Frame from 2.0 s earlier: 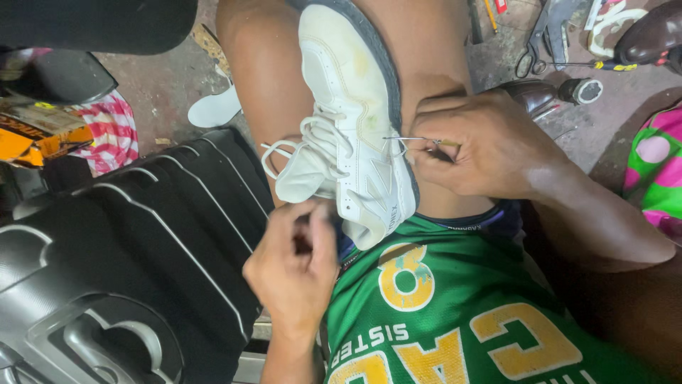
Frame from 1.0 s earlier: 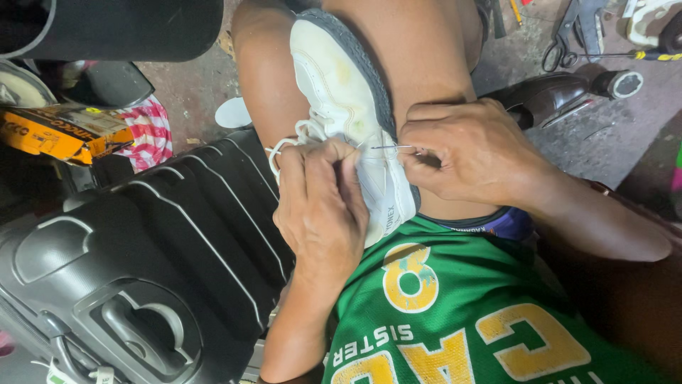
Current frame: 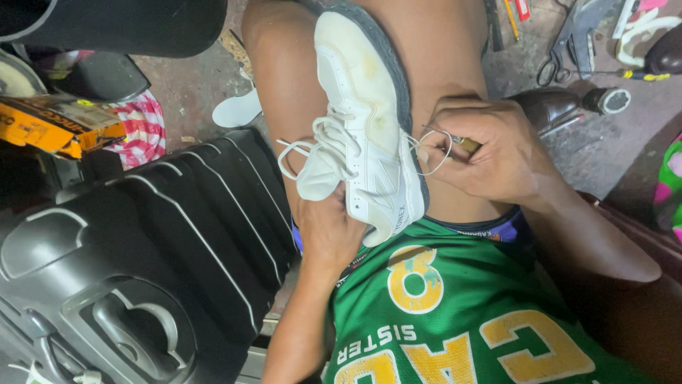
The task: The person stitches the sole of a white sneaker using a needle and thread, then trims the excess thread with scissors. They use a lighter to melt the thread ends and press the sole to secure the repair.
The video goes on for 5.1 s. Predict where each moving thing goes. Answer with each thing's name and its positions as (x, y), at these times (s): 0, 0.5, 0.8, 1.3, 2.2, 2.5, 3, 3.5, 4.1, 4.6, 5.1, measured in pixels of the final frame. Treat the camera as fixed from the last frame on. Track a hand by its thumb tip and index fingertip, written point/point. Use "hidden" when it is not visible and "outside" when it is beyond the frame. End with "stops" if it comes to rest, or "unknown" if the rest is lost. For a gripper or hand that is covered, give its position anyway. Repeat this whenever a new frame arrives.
white sneaker: (369, 126) (360, 119) (360, 119) (358, 119) (356, 118) (356, 118) (359, 119) (367, 118) (369, 127) (357, 134) (359, 131)
stitching awl needle: (456, 140) (439, 132) (424, 131) (436, 138) (428, 139) (438, 132) (506, 122) (453, 137) (454, 148) (400, 178) (424, 155)
white stitching thread: (429, 151) (322, 210) (313, 215) (400, 135) (404, 139) (419, 134) (419, 135) (418, 133) (415, 143) (407, 144) (399, 145)
left hand: (372, 190)/(362, 169) (295, 221)/(294, 254) (273, 212)/(274, 238) (372, 188)/(361, 161) (364, 181)/(358, 161) (364, 183)/(359, 165) (364, 185)/(359, 164) (362, 177)/(345, 160) (382, 195)/(374, 170) (380, 192)/(371, 168) (377, 186)/(369, 162)
right hand: (419, 160)/(429, 151) (416, 141)/(430, 138) (404, 144)/(413, 137) (413, 146)/(421, 141) (442, 148)/(453, 140) (453, 144)/(470, 136) (453, 146)/(469, 124) (427, 144)/(435, 137) (420, 147)/(430, 139) (411, 167)/(399, 149) (411, 155)/(413, 146)

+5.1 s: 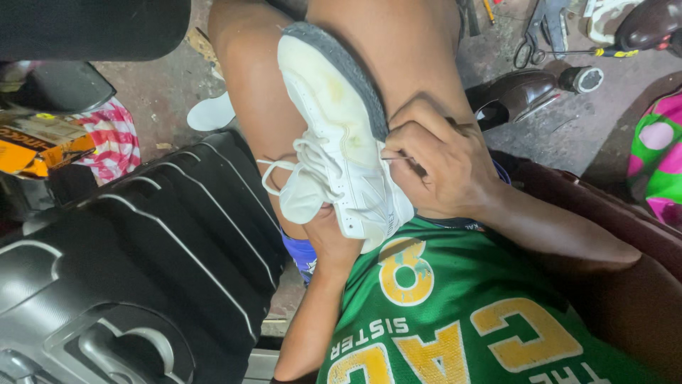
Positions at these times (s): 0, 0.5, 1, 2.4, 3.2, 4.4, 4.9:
white sneaker: (341, 139) (345, 144) (335, 134) (300, 111) (322, 84) (124, 147) (217, 162)
stitching awl needle: (407, 158) (408, 161) (390, 161) hidden hidden hidden hidden
large metal scissors: (535, 28) (535, 28) (535, 28) (535, 28) hidden hidden (458, 114)
left hand: (364, 190)/(354, 167) (359, 190)/(348, 169) (367, 193)/(355, 172) (289, 113)/(296, 104) (300, 85)/(310, 62) (174, 130)/(160, 80) (231, 188)/(209, 164)
right hand: (394, 158)/(395, 150) (395, 166)/(401, 158) (393, 159)/(397, 150) (509, 59)/(541, 47) (560, 47)/(569, 46) unknown

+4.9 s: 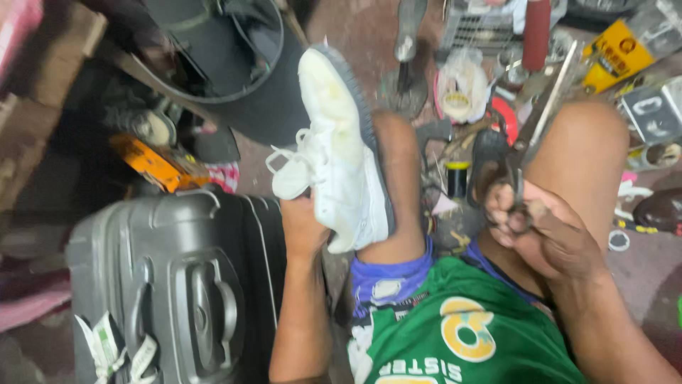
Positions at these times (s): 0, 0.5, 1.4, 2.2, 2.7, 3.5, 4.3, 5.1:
white sneaker: (341, 158) (367, 139) (404, 133) (397, 128) (392, 130) (381, 126) (502, 145) (524, 113)
large metal scissors: (524, 160) (461, 159) (400, 171) (454, 240) (435, 198) (425, 242) (665, 81) outside
white stitching thread: hidden hidden (342, 174) (349, 174) (345, 172) hidden hidden (283, 53)
left hand: (343, 178)/(334, 158) (367, 165)/(361, 164) (352, 183)/(341, 161) (384, 170)/(365, 194) (388, 175)/(368, 198) (347, 175)/(331, 156) (416, 161)/(451, 124) (319, 145)/(307, 129)
right hand: (542, 203)/(506, 203) (485, 209)/(431, 218) (403, 230)/(407, 240) (504, 275)/(492, 307) (473, 208)/(460, 244) (520, 275)/(455, 280) outside/(610, 49) (656, 79)/(633, 58)

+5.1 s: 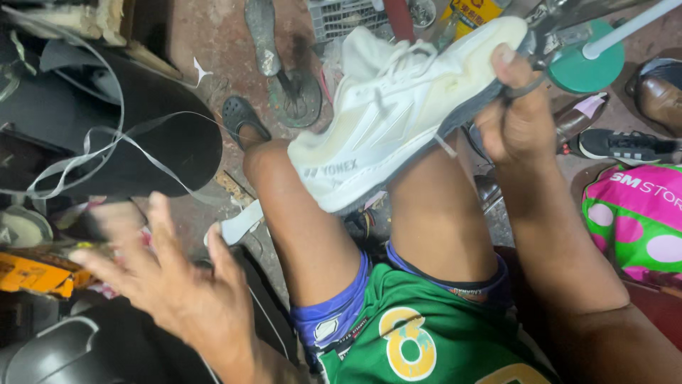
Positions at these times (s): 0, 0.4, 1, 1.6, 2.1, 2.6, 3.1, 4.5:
white sneaker: (407, 115) (375, 133) (362, 132) (374, 126) (374, 118) (369, 114) (369, 114) (289, 113)
large metal scissors: (533, 45) (485, 56) (449, 73) (456, 169) (410, 217) (389, 215) (375, 224) hidden
left hand: (210, 222)/(186, 213) (396, 205)/(383, 178) (355, 178)/(352, 166) (349, 154)/(348, 145) (337, 144)/(336, 135) (338, 153)/(333, 145) (331, 165)/(327, 152) (292, 155)/(270, 137)
right hand: (505, 56)/(480, 37) (451, 82)/(435, 63) (424, 107)/(422, 80) (510, 216)/(470, 226) (477, 235)/(458, 274) (457, 237)/(444, 280) (422, 259)/(412, 286) (457, 165)/(452, 160)

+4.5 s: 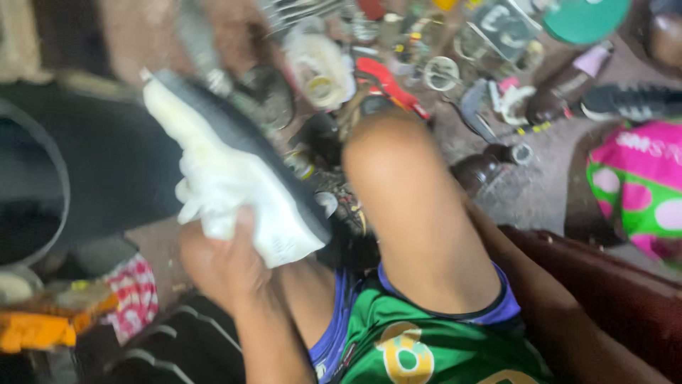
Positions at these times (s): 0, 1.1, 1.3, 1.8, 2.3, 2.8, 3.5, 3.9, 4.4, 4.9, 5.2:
white sneaker: (234, 171) (247, 192) (251, 169) (223, 54) (254, 18) outside (181, 60) (151, 100) (165, 92) (170, 65) (174, 52)
red lighter: (411, 104) (411, 104) (411, 104) (411, 104) (415, 101) (419, 97) (349, 27) (298, 98) (297, 37) (270, 64) (255, 57)
left hand: (249, 217)/(222, 200) (250, 230)/(257, 197) (252, 212)/(241, 189) (211, 93)/(198, 46) (241, 59)/(238, 32) (254, 21)/outside (207, 92)/(176, 45) (147, 139)/(127, 83) (159, 132)/(147, 77) (205, 120)/(187, 77) (215, 111)/(216, 86)
right hand: (434, 155)/(430, 148) (434, 128)/(425, 128) (431, 140)/(418, 141) (428, 149)/(420, 146) (411, 102)/(422, 81) (414, 96)/(419, 88) (353, 29)/(317, 35) (261, 102)/(260, 112) (294, 64)/(287, 61) (236, 33)/(261, 86) (230, 32)/(255, 80)

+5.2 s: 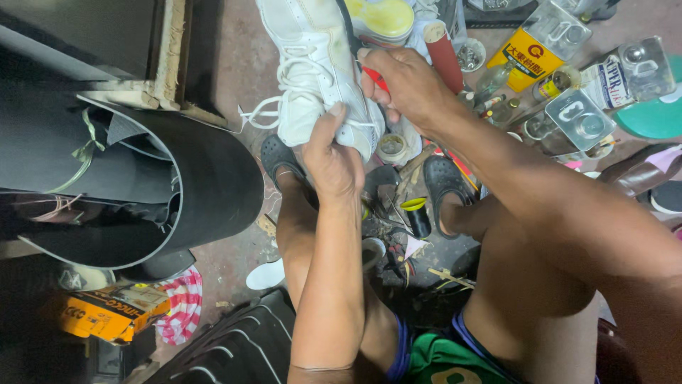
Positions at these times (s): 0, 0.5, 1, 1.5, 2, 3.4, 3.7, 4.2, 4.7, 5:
white sneaker: (320, 62) (313, 53) (312, 55) (310, 56) (327, 16) outside outside outside (380, 0) (384, 2)
red lighter: (375, 78) (372, 67) (371, 69) (369, 68) (381, 47) (422, 2) (421, 0) outside outside outside
left hand: (335, 113)/(339, 94) (318, 116)/(327, 99) (318, 119)/(326, 104) (316, 117)/(323, 95) (322, 51)/(333, 32) (369, 10)/(381, 2) (368, 14)/(377, 5) (366, 15)/(376, 5) outside outside
right hand: (367, 55)/(371, 95) (365, 44)/(367, 89) (369, 49)/(366, 86) (368, 48)/(364, 82) (383, 20)/(369, 57) outside/(415, 12) outside/(415, 11) outside/(413, 9) outside outside

